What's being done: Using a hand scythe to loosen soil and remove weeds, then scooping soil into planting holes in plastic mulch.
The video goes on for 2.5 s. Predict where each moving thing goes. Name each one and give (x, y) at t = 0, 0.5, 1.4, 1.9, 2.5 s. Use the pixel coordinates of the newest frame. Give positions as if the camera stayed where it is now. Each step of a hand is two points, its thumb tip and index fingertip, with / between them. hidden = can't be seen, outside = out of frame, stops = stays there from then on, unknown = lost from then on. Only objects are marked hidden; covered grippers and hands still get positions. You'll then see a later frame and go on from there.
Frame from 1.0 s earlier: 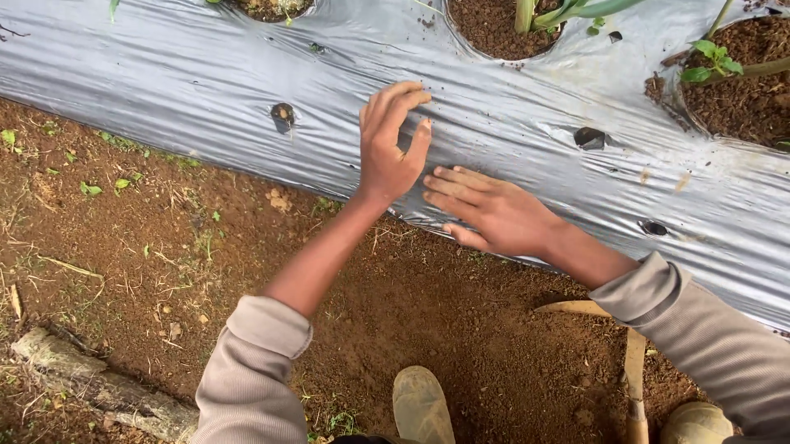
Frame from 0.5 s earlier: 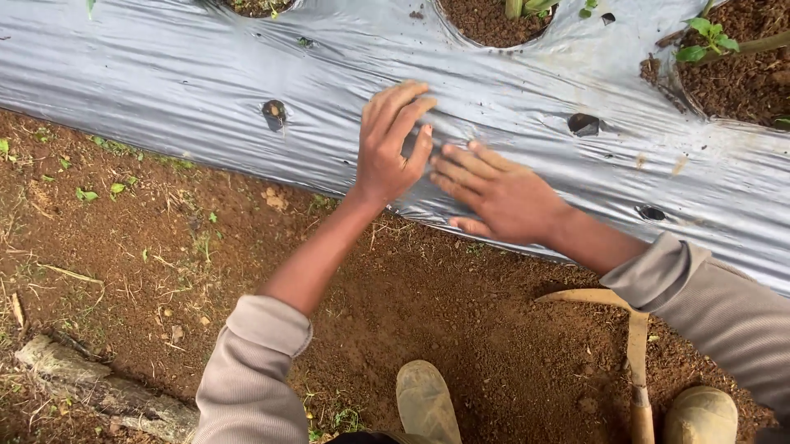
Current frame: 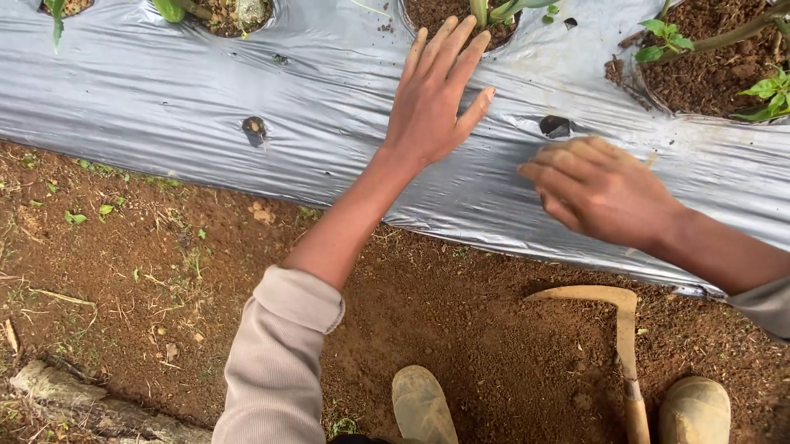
left hand: (491, 88)/(487, 35) (487, 79)/(500, 24) (487, 67)/(482, 33) (485, 69)/(488, 31) (488, 76)/(488, 37)
right hand: (541, 194)/(519, 167) (520, 21)/(524, 33) (518, 16)/(540, 22) outside outside/(532, 13)

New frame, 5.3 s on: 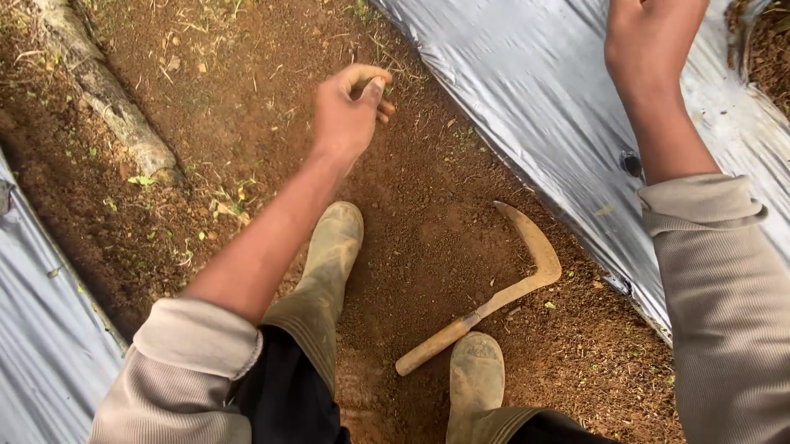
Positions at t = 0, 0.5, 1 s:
left hand: (377, 95)/(393, 82) (287, 155)/(298, 160) unknown
right hand: (607, 12)/(599, 23) (305, 217)/(287, 165) (442, 304)/(443, 292)

